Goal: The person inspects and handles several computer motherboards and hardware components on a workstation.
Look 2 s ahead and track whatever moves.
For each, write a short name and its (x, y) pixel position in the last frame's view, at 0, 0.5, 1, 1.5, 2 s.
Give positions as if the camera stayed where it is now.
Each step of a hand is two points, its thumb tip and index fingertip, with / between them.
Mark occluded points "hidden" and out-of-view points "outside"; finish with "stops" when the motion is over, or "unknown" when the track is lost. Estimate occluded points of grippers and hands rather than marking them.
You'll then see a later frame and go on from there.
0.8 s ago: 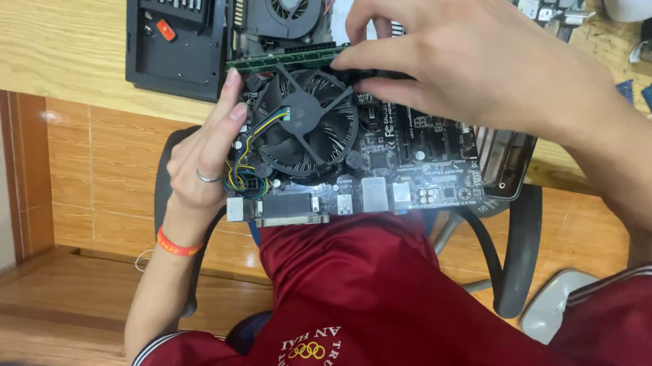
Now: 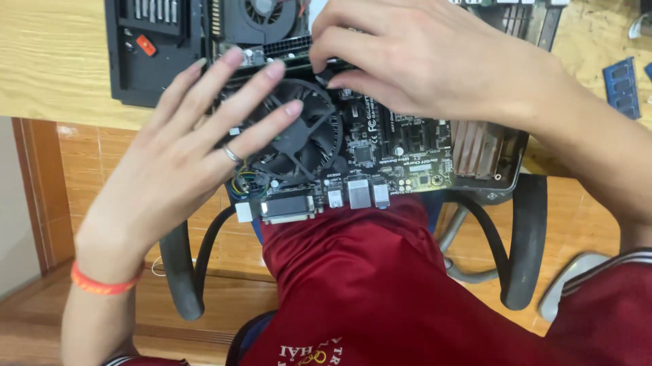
green RAM stick: (291, 64) (283, 73) (278, 77) stops
left hand: (226, 142)/(301, 106) (292, 126)/(268, 32) (313, 195)/(294, 61) (317, 188)/(314, 120) (320, 185)/(319, 114)
right hand: (339, 94)/(326, 66) (337, 97)/(329, 70) (342, 96)/(316, 37) (341, 87)/(310, 29) unknown

